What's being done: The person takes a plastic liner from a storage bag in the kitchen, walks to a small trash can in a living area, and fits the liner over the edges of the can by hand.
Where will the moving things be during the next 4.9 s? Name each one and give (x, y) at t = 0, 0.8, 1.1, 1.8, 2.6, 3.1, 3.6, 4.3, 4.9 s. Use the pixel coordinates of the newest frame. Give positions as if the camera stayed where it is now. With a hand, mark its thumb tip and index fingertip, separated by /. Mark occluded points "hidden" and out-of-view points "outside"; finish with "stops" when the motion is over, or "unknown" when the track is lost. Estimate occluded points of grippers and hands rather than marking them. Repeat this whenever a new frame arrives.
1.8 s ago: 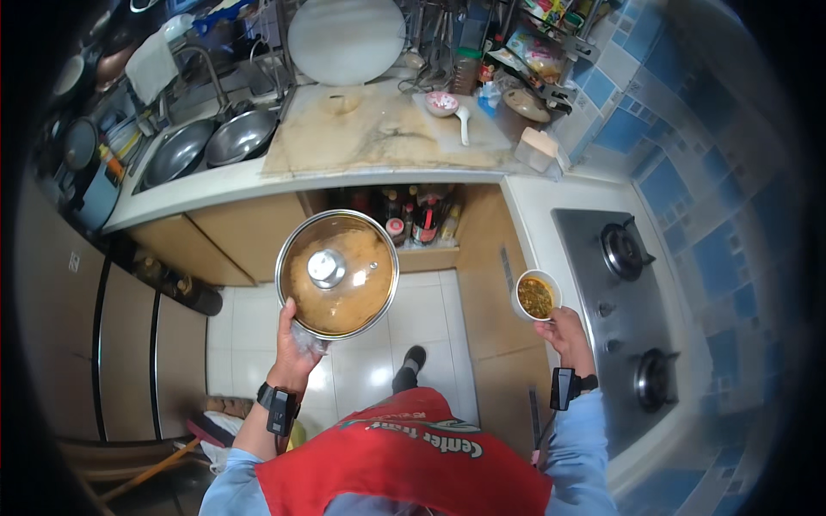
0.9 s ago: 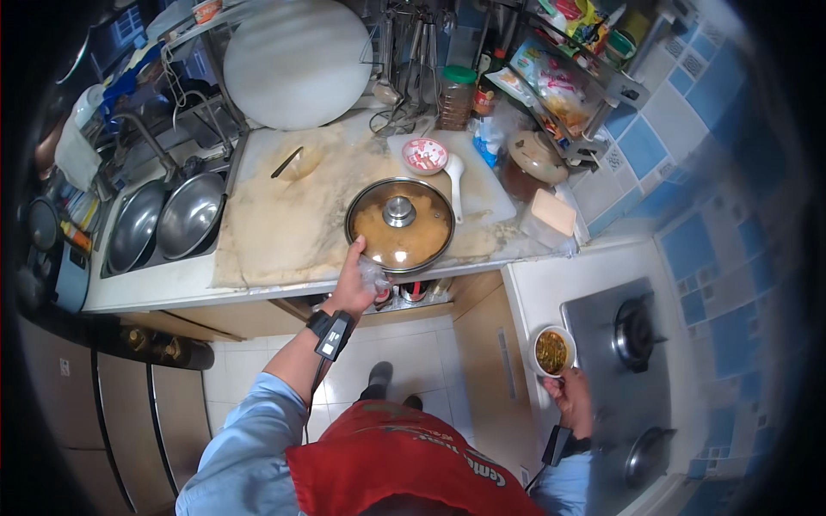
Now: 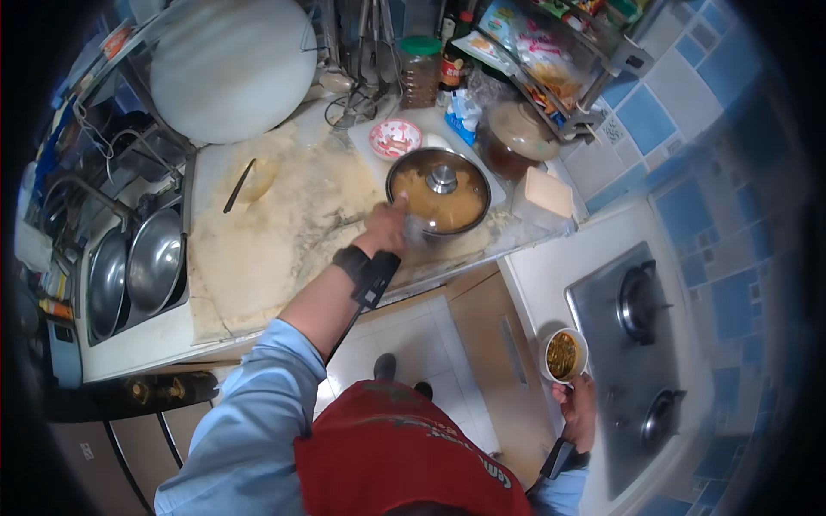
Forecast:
small white bowl of sauce: (563, 355) (574, 377) (569, 386) (509, 401) (525, 345) (535, 334) hidden hidden hidden
small clear and blue plastic wrapper: (413, 230) hidden hidden hidden (378, 392) (378, 413) (452, 415) (365, 470) (333, 488)
wooden cabinet door: (490, 351) (490, 351) (492, 339) (460, 352) (425, 334) (419, 343) (403, 387) (398, 436) (398, 436)
left hand: (401, 199)/(400, 209) (508, 395)/(524, 388) (525, 392)/(529, 385) (449, 402)/(458, 397) (380, 379)/(376, 369) (382, 386)/(380, 373) (434, 424)/(433, 411) (324, 497)/(338, 484) outside/(313, 511)
right hand: (572, 375)/(566, 369) (580, 398)/(575, 389) (581, 405)/(575, 396) (522, 420)/(515, 410) (521, 354)/(520, 350) (537, 346)/(526, 341) (468, 389)/(450, 386) (406, 461)/(386, 453) (318, 514)/(316, 515)

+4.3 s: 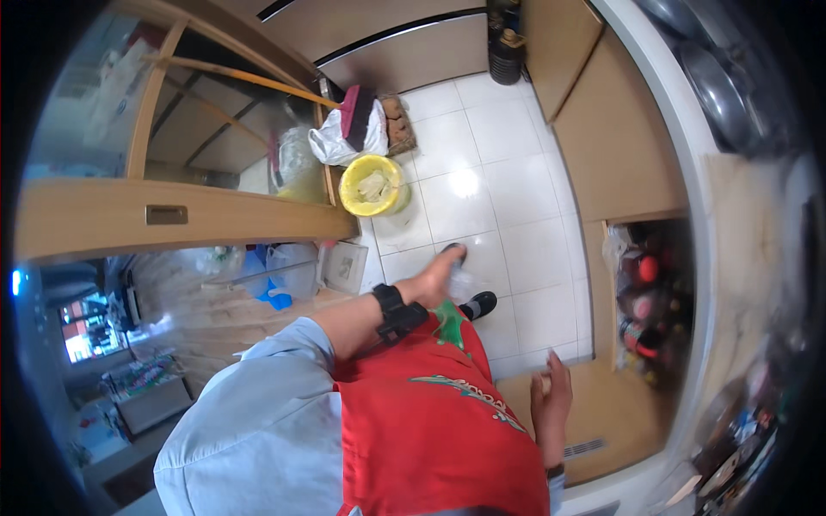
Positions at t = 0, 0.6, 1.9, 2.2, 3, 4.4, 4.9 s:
small clear and blue plastic wrapper: (458, 280) (464, 254) (370, 192) stops
left hand: (459, 245)/(467, 261) (434, 242)/(450, 233) (361, 199)/(349, 191) (340, 182)/(337, 182) (326, 135)/(331, 131) (325, 159)/(325, 157) (314, 158)/(318, 159)
right hand: (534, 381)/(549, 360) (449, 243)/(444, 237) (444, 241)/(439, 246) (428, 230)/(425, 233) (415, 243)/(412, 247) (413, 242)/(409, 247) (381, 181)/(379, 181)

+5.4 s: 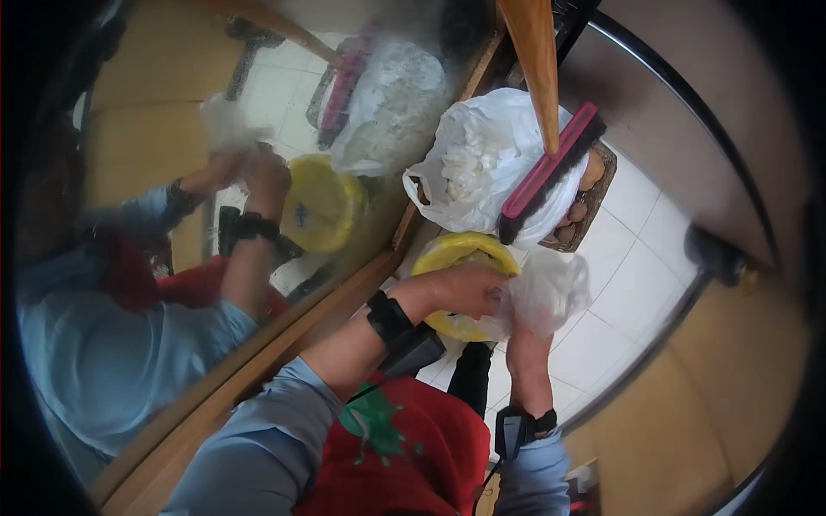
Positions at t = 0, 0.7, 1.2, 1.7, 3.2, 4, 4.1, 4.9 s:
large white storage bag: (490, 165) (497, 160) (499, 162) (505, 158) (498, 162) (510, 160) stops
translucent plastic bag: (547, 290) (538, 359) (529, 359) (528, 358) (529, 355) (528, 354) (528, 355) (478, 255)
left hand: (499, 305)/(507, 299) (503, 189)/(503, 190) (479, 196)/(479, 197) (448, 144)/(453, 149) (478, 198)/(475, 183) (457, 179)/(454, 161) (456, 175)/(454, 160) (463, 194)/(477, 194)
right hand: (513, 303)/(520, 284) (523, 367)/(532, 351) (514, 369)/(526, 355) (513, 367)/(522, 353) (515, 366)/(524, 352) (513, 367)/(523, 350) (512, 368)/(523, 350) (485, 270)/(483, 248)

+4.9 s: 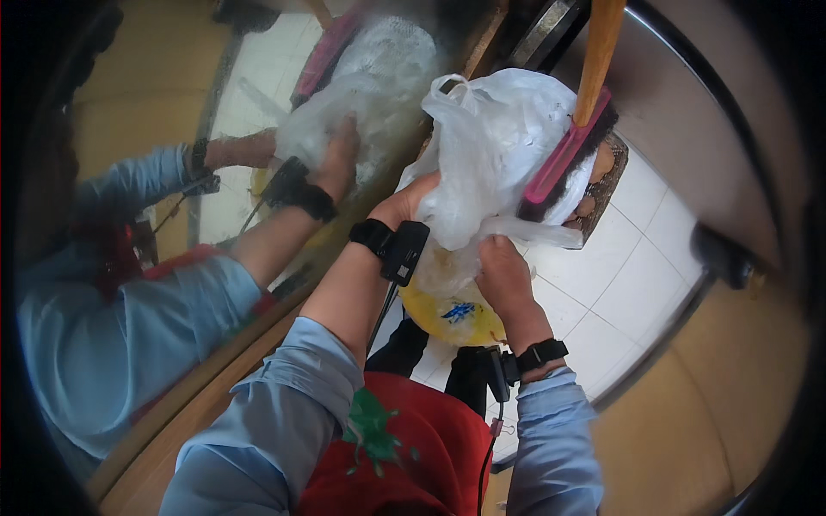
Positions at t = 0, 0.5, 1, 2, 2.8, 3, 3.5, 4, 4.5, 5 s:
large white storage bag: (516, 144) (518, 148) (504, 153) (502, 154) (513, 158) (501, 155) (501, 158) (499, 158) (500, 132) (500, 132)
translucent plastic bag: (475, 252) (491, 261) (499, 271) (513, 298) (523, 300) (519, 295) (516, 292) (502, 285) (486, 235) (492, 243)
crumpled clear plastic bag: hidden hidden hidden hidden hidden hidden (486, 123) (472, 137) (473, 137) (455, 135)
left hand: (458, 183)/(474, 183) (461, 162)/(473, 159) (486, 184)/(498, 177) (534, 197)/(539, 190) (537, 195)/(542, 187) (536, 182)/(537, 175) (498, 183)/(497, 175) (462, 160)/(455, 140) (471, 177)/(469, 148) (422, 152)/(429, 133)
right hand: (483, 268)/(481, 244) (513, 257)/(508, 241) (517, 271)/(516, 250) (517, 273)/(519, 266) (524, 277)/(528, 256) (521, 277)/(525, 260) (524, 271)/(530, 257) (519, 274)/(524, 256) (489, 256)/(513, 215) (511, 252)/(518, 241)

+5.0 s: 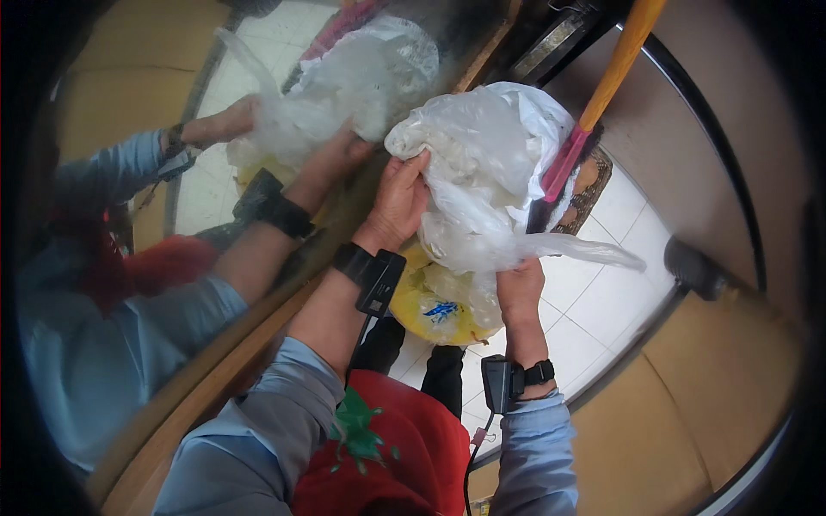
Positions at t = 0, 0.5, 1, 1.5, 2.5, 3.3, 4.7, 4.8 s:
translucent plastic bag: (480, 245) (501, 273) (511, 275) (509, 299) (540, 258) (481, 118) (635, 452) (644, 451)
crumpled clear plastic bag: (458, 139) (476, 140) (499, 118) (451, 210) (386, 222) (374, 317) (411, 462) (367, 486)
left hand: (427, 152)/(434, 135) (440, 143)/(433, 123) (453, 121)/(461, 103) (398, 276)/(410, 275) (328, 262)/(354, 235) (326, 370)/(325, 359) (438, 462)/(443, 394) (422, 491)/(445, 421)
right hand: (498, 255)/(505, 244) (514, 301)/(522, 292) (523, 315)/(528, 308) (522, 325)/(529, 318) (560, 288)/(571, 269) (502, 173)/(506, 145) (695, 450)/(685, 428) (701, 454)/(693, 432)

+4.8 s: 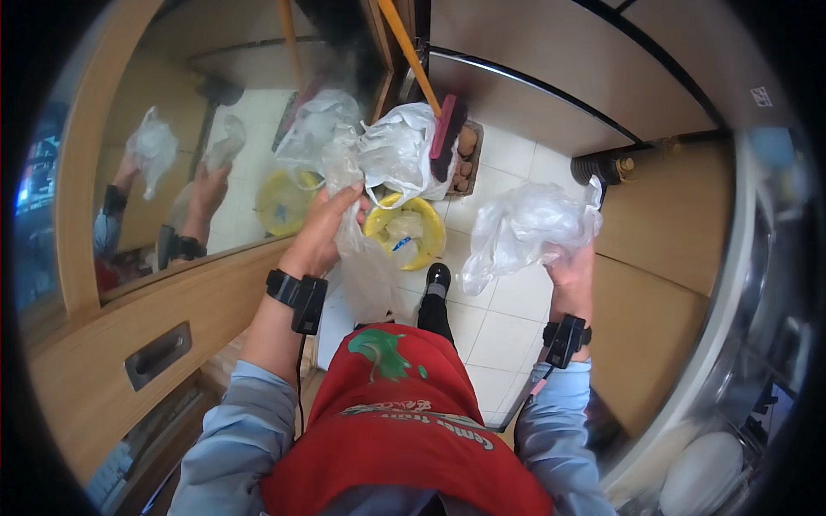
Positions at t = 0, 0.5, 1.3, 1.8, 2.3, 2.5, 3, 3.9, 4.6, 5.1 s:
translucent plastic bag: (532, 228) (490, 226) (563, 222) (441, 301) (536, 267) (536, 287) (476, 306) (449, 268) (467, 248) (457, 298)
crumpled clear plastic bag: (357, 239) (387, 236) (353, 253) (383, 270) (465, 214) (496, 227) (416, 271) (405, 264) (354, 246) (358, 347)
left hand: (367, 193)/(373, 186) (396, 213)/(393, 189) (334, 185)/(343, 171) (368, 208)/(406, 180) (331, 195)/(346, 182) (381, 224)/(389, 218) (398, 241)/(406, 228) (400, 282)/(409, 264) (344, 248)/(350, 227) (393, 312)/(413, 295)
right hand: (584, 214)/(560, 203) (561, 242)/(560, 230) (649, 257)/(649, 250) (455, 297)/(456, 261) (604, 296)/(601, 282) (587, 295)/(579, 286) (534, 303)/(519, 296) (398, 353)/(388, 346) (532, 298)/(529, 274) (475, 362)/(507, 268)

